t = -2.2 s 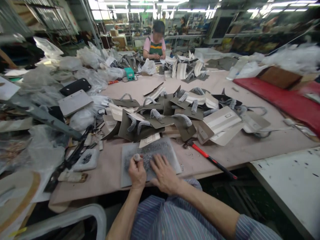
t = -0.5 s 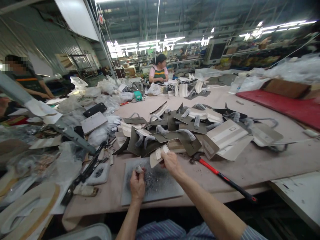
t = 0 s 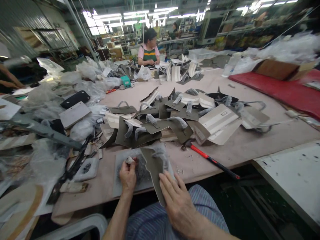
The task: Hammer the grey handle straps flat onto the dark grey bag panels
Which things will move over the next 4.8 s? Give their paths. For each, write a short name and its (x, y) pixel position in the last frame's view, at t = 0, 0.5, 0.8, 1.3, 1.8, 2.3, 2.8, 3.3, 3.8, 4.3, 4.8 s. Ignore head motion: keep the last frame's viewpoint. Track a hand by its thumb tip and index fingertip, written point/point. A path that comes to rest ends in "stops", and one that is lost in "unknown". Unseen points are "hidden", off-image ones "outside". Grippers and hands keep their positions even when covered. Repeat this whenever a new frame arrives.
red-handled claw hammer: (208, 157) (208, 157) (208, 157) (208, 157) (208, 157) (208, 157) (208, 157) (204, 162) (190, 148) (184, 155) (194, 157)
cylindrical metal punch: (130, 161) (139, 157) (144, 159) (152, 146) (157, 147) (156, 151) (158, 150) (159, 152) stops
dark grey bag panel with handle: (159, 170) (159, 177) (164, 174) (165, 174) (165, 174) (166, 174) (169, 175) stops
left hand: (134, 160)/(134, 159) (144, 157)/(144, 158) (148, 159)/(148, 158) (156, 147)/(154, 144) (162, 149)/(158, 145) (160, 151)/(157, 147) (162, 153)/(160, 149) (163, 154)/(162, 151) stops
right hand: (168, 199)/(156, 181) (163, 180)/(162, 165) (166, 172)/(163, 157) (162, 167)/(163, 161) (162, 168)/(164, 164) (162, 169)/(163, 163) (174, 161)/(173, 155) (201, 162)/(203, 163) (186, 152)/(188, 157) (183, 154)/(186, 158) (188, 160)/(185, 153)

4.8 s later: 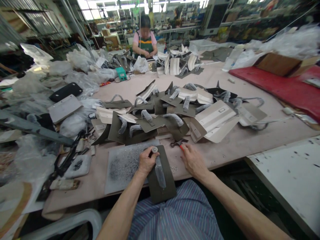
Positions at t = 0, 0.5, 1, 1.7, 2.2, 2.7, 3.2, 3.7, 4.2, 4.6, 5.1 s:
red-handled claw hammer: (188, 156) (193, 161) (193, 161) (191, 160) (177, 154) (180, 155) (185, 158) (188, 162) stops
cylindrical metal punch: (154, 151) (131, 139) (151, 147) (152, 147) (155, 148) (156, 150) (154, 147) (139, 153) (138, 156) (139, 154) (132, 153)
dark grey bag panel with handle: (161, 175) (159, 169) (162, 172) (163, 172) (163, 172) (163, 172) (163, 172) (154, 166) hidden hidden hidden
dark grey bag panel with handle: (150, 121) (150, 121) (150, 121) (150, 121) (150, 121) (150, 121) (150, 121) (150, 121) (150, 121) (147, 122) (158, 181)
left hand: (158, 153)/(157, 151) (141, 141)/(136, 139) (157, 147)/(154, 144) (155, 148)/(155, 145) (157, 152)/(158, 150) (157, 152)/(159, 149) (159, 150)/(157, 146) (143, 153)/(142, 153) (143, 156)/(144, 154) (144, 153)/(143, 153) (137, 152)/(134, 150)
right hand: (183, 158)/(179, 150) (163, 161)/(164, 159) (155, 167)/(159, 162) (189, 161)/(189, 160) (176, 155)/(179, 159) (179, 156)/(182, 160) (174, 158)/(175, 149) (164, 151)/(161, 149) (131, 144)/(130, 137) (142, 116)/(143, 111) (162, 176)/(161, 162)

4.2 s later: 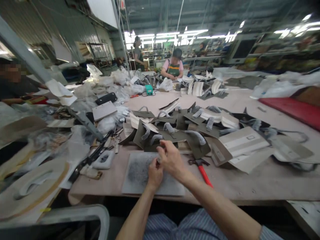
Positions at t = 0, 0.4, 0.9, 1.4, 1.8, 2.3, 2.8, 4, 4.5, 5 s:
red-handled claw hammer: (206, 179) (206, 179) (206, 179) (206, 179) (214, 185) (213, 174) (263, 145) (213, 182) (213, 182) (208, 183)
cylindrical metal punch: (158, 162) (160, 161) (154, 158) (170, 159) (171, 159) (175, 163) (176, 163) (162, 143) (171, 157) (172, 157)
dark grey bag panel with handle: (173, 133) (170, 133) (176, 193) (178, 189) (180, 190) (180, 190) (180, 190) (183, 187) stops
left hand: (163, 164)/(164, 162) (165, 161)/(163, 161) (158, 158)/(156, 156) (176, 161)/(172, 158) (175, 162)/(174, 159) (177, 167)/(179, 164) (177, 167)/(179, 164) (171, 147)/(165, 143) (177, 160)/(174, 156) (177, 160)/(175, 157)
right hand: (160, 148)/(158, 142) (167, 127)/(169, 122) (181, 188)/(181, 173) (178, 188)/(179, 173) (211, 181)/(214, 176) (211, 176)/(210, 183) (234, 163)/(223, 161) (182, 175)/(185, 170) (180, 177)/(181, 172) (206, 185)/(208, 184)

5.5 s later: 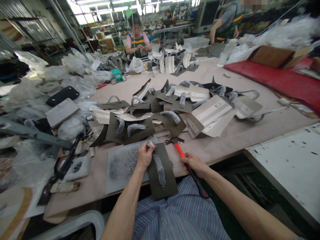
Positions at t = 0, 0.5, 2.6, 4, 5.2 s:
red-handled claw hammer: (185, 159) (179, 144) (186, 155) (186, 155) (190, 110)
dark grey bag panel with handle: (138, 131) (138, 131) (133, 131) (159, 167) (160, 169)
right hand: (179, 160)/(183, 159) (177, 148)/(180, 152) (129, 145)/(124, 133) (159, 162)/(159, 155) (185, 125)/(181, 128)

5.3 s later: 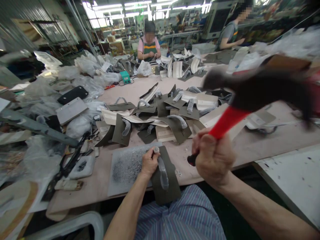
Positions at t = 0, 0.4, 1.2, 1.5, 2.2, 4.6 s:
red-handled claw hammer: (226, 123) (189, 159) (195, 166) stops
cylindrical metal punch: (156, 151) (156, 152) (137, 141) (153, 148) (154, 150) (140, 160)
left hand: (158, 154)/(159, 151) (158, 154)/(159, 151) (145, 142)/(140, 139) (159, 151)/(155, 146) (158, 152)/(157, 150) (146, 160)/(143, 157)
right hand: (198, 141)/(188, 142) (189, 160)/(190, 165) (164, 163)/(167, 160) (158, 172)/(162, 162) (193, 166)/(195, 166) (144, 146)/(144, 133)

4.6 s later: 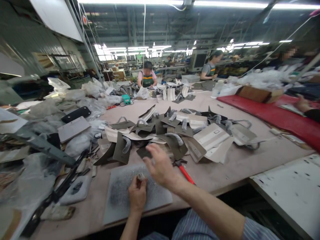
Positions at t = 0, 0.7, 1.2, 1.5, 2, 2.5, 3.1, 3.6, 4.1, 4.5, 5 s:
red-handled claw hammer: (189, 178) (189, 178) (189, 178) (192, 179) (185, 169) (213, 133) (189, 176) (194, 181) stops
cylindrical metal punch: (140, 178) (137, 176) (150, 166) (151, 166) (154, 167) (155, 167) (155, 168) (150, 160) (141, 156) (148, 165) (153, 166)
dark grey bag panel with handle: (175, 144) (163, 186) (161, 194) (162, 194) (162, 194) (162, 194) (162, 194) (159, 185) (160, 185) (161, 194) (164, 194)
left hand: (146, 177)/(143, 175) (143, 176)/(139, 174) (154, 166)/(153, 164) (155, 167)/(154, 165) (157, 171)/(157, 167) (157, 171)/(158, 168) (158, 172)/(158, 168) (157, 162)/(153, 159) (148, 156)/(143, 153) (154, 166)/(151, 164) (158, 168)/(155, 165)
right hand: (146, 161)/(145, 149) (164, 181)/(163, 170) (163, 187)/(163, 180) (190, 180)/(192, 176) (184, 171)/(185, 178) (195, 152)/(189, 154) (186, 179)/(184, 170) (160, 192)/(159, 191) (162, 186)/(165, 179) (161, 184)/(161, 177) (171, 179)/(170, 174)

